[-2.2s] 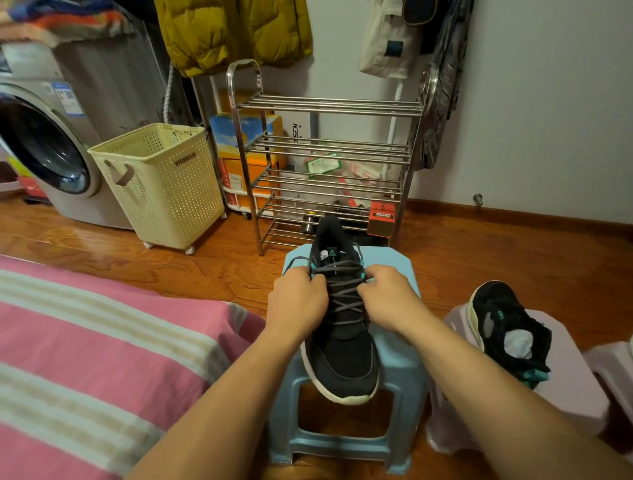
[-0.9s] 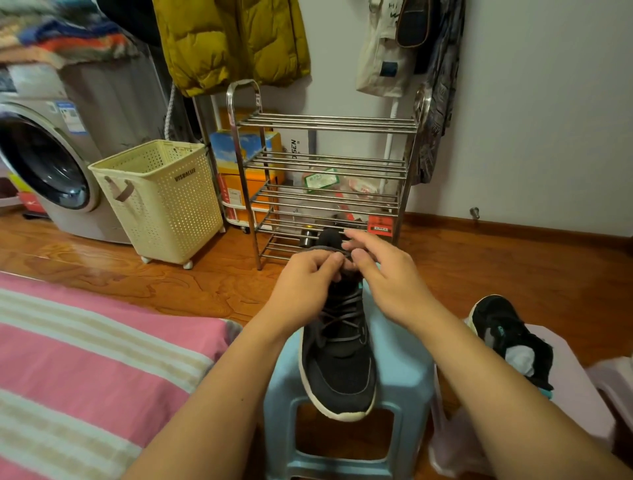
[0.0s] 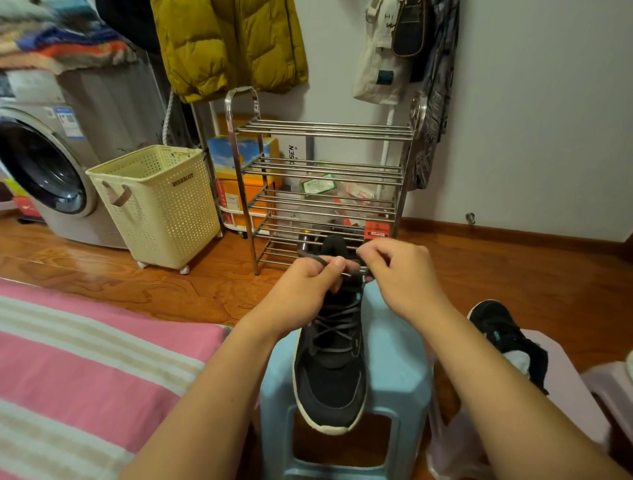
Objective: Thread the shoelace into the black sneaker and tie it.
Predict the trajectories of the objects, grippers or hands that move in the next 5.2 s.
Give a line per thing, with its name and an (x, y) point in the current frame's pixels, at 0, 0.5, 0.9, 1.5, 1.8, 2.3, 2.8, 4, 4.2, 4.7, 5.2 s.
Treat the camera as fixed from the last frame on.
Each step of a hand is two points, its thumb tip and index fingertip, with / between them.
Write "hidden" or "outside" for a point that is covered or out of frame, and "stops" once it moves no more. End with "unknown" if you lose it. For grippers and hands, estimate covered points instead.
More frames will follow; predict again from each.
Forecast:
gray shoelace: (336, 309) (340, 302) (349, 281) (343, 300) (339, 295) (341, 305) (340, 304) (340, 301) (344, 302) (349, 301) (340, 308)
left hand: (340, 257)/(354, 284) (339, 285)/(351, 282) (334, 270)/(338, 263) (342, 273)/(336, 270) (331, 282)/(321, 277) (335, 284)/(341, 297) (323, 278)/(336, 291) (318, 256)/(332, 259) (331, 258)/(341, 266) (349, 258)/(355, 281) (342, 291)/(344, 283)
right hand: (362, 246)/(352, 253) (370, 256)/(361, 270) (346, 271)/(340, 273) (360, 263)/(349, 260) (442, 297)/(459, 278) (370, 280)/(366, 304) (366, 275)/(363, 281) (392, 267)/(387, 267) (392, 276)/(386, 273) (356, 261)/(349, 265) (343, 280)/(338, 277)

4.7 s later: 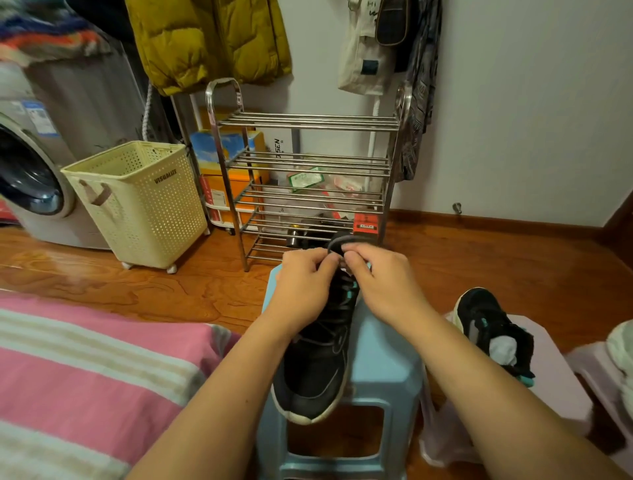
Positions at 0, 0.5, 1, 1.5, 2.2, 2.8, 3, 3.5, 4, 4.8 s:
black sneaker with white sole: (319, 338) (319, 338) (319, 338) (317, 333) (318, 332) (319, 334) (319, 334) (323, 331) (318, 330) (343, 288)
gray shoelace: (338, 294) (332, 302) (335, 299) (334, 294) (333, 292) (336, 295) (335, 297) (340, 292) (332, 294) (560, 337)
left hand: (336, 251)/(343, 273) (331, 285)/(332, 276) (330, 264)/(323, 275) (313, 272)/(307, 297) (296, 271)/(308, 288) (328, 245)/(346, 267) (334, 266)/(341, 273) (321, 255)/(316, 249) (307, 281)/(296, 303) (312, 319)/(303, 286)
right hand: (344, 253)/(337, 257) (331, 273)/(326, 271) (339, 256)/(332, 254) (364, 248)/(362, 250) (374, 245)/(377, 250) (355, 243)/(349, 256) (361, 255)/(349, 250) (337, 253)/(328, 247) (363, 250)/(355, 245) (384, 320)/(385, 298)

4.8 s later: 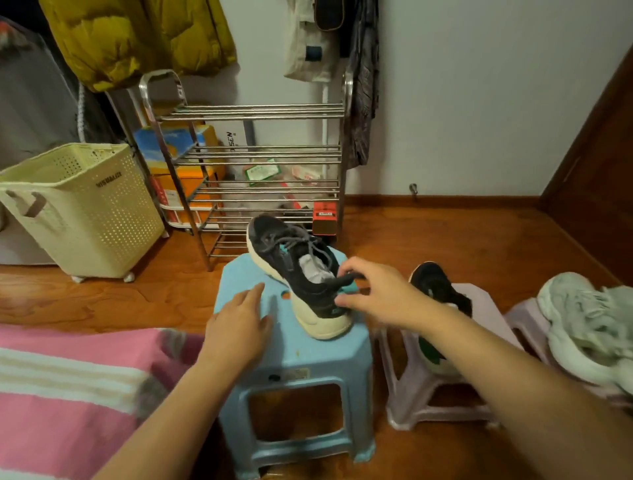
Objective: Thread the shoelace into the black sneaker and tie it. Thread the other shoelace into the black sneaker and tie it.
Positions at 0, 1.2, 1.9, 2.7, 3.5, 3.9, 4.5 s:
black sneaker with white sole: (297, 275) (498, 319) stops
black sneaker with white sole: (439, 290) (378, 283) (318, 264) (295, 268) stops
gray shoelace: hidden hidden outside outside (245, 429) (334, 287) (355, 413)
left hand: (269, 309)/(258, 277) (326, 326)/(337, 304) (156, 392)/(177, 361) outside (294, 322)/(295, 353) (257, 305)/(262, 327) (320, 321)/(331, 332)
right hand: (333, 302)/(333, 281) (432, 286)/(436, 231) (266, 300)/(271, 264) outside (286, 357)/(277, 314) (412, 272)/(399, 287) (304, 292)/(296, 319)

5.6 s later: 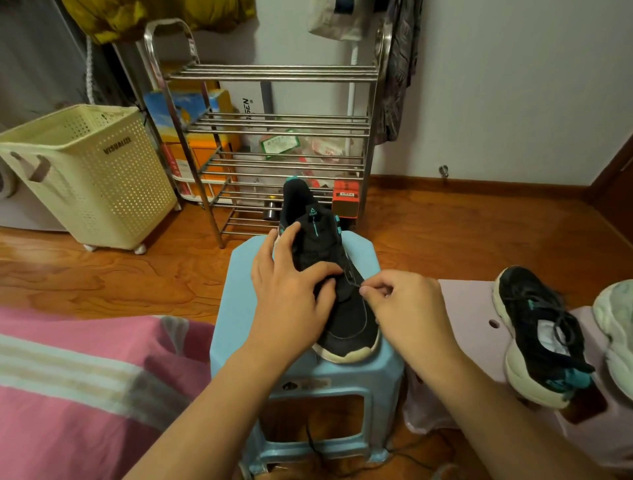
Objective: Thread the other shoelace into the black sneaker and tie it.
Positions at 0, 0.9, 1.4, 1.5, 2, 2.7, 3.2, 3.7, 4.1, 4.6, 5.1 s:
black sneaker with white sole: (331, 272) (325, 272) (322, 274) (322, 274) (322, 274) (322, 274) (322, 274) (316, 265) (310, 263) (306, 256) (313, 263)
gray shoelace: (356, 284) (342, 274) (389, 303) (389, 303) (392, 311) (323, 384) (346, 273) (329, 292) (323, 292) (310, 281) (318, 281)
left hand: (330, 280)/(338, 272) (329, 288)/(320, 270) (268, 293)/(273, 285) (277, 352)/(288, 362) (315, 427)/(305, 447) (321, 447)/(347, 456) (290, 296)/(292, 255) (315, 289)/(313, 253) (313, 292)/(311, 254) (286, 287)/(309, 253) (306, 265)/(302, 277)
right hand: (364, 286)/(359, 286) (341, 266)/(343, 271) (397, 255)/(399, 253) (407, 276)/(400, 266) (400, 348)/(395, 329) (299, 387)/(292, 411) (344, 280)/(333, 296) (328, 294)/(332, 299) (322, 287)/(325, 296) (305, 286)/(309, 266) (324, 292)/(311, 260)

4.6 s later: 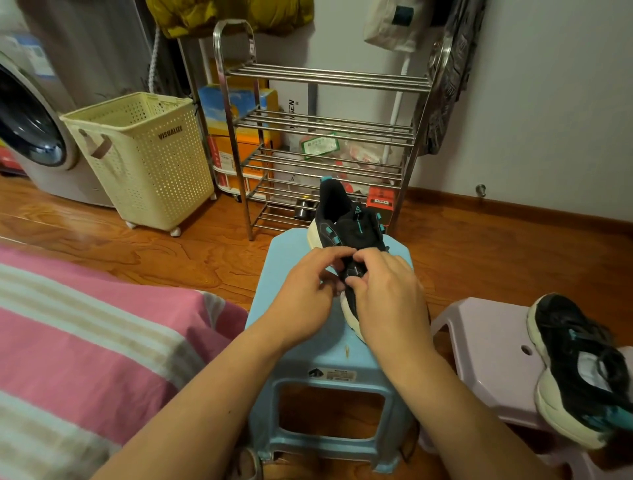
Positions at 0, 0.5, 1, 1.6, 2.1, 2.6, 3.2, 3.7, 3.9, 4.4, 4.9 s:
black sneaker with white sole: (354, 249) (359, 258) (366, 268) (366, 272) (366, 272) (366, 272) (368, 268) (365, 264) (366, 265) (371, 267) (363, 292)
gray shoelace: (348, 277) (355, 279) (359, 290) (359, 283) (362, 281) (367, 283) (362, 244) (362, 143) (365, 156) (365, 245) (374, 261)
left hand: (327, 278)/(354, 249) (348, 260)/(343, 271) (327, 183)/(333, 193) (366, 183)/(373, 183) (368, 187)/(377, 183) (381, 202)/(387, 195) (363, 145)/(365, 147) outside outside (329, 219)/(322, 181) (363, 318)/(341, 267)
right hand: (347, 279)/(354, 260) (364, 288)/(355, 256) (372, 253)/(386, 257) (404, 186)/(376, 203) (389, 209)/(381, 200) (386, 210)/(382, 208) (364, 278)/(371, 245) (351, 256)/(364, 238) (332, 213)/(337, 210) (352, 197)/(353, 227) (350, 169)/(341, 194)

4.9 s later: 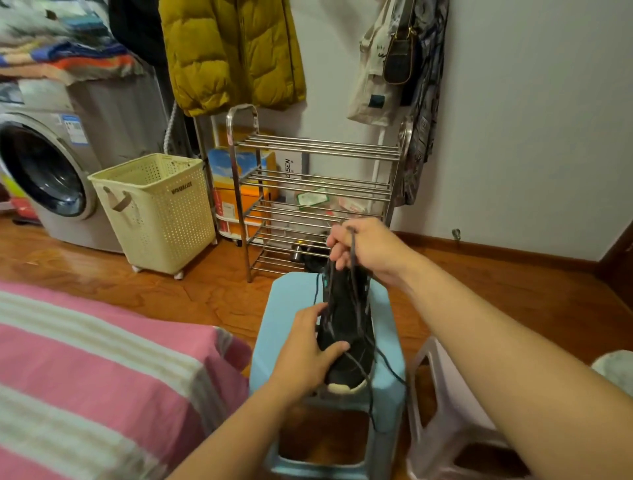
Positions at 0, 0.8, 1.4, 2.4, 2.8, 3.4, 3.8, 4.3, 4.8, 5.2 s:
black sneaker with white sole: (347, 322) (346, 316) (344, 313) (366, 330) (366, 330) (366, 330) (348, 312) (342, 309) stops
gray shoelace: (354, 297) (347, 301) (351, 251) (400, 323) (367, 377) (339, 325) (342, 327) (342, 322) (352, 321) (338, 326)
left hand: (347, 342)/(330, 302) (341, 251)/(344, 272) (356, 181)/(361, 200) (400, 338)/(407, 338) (337, 340)/(352, 351) (302, 328)/(294, 301) (340, 352)/(326, 313) (343, 319)/(338, 305) (335, 315)/(334, 305) (314, 298)/(331, 304)
right hand: (334, 231)/(328, 248) (369, 278)/(357, 267) (373, 313)/(350, 301) (413, 270)/(408, 271) (519, 266)/(505, 272) (389, 319)/(392, 327) (351, 324)/(365, 323) (351, 321)/(361, 332) (384, 298)/(371, 314) (350, 328)/(348, 345)

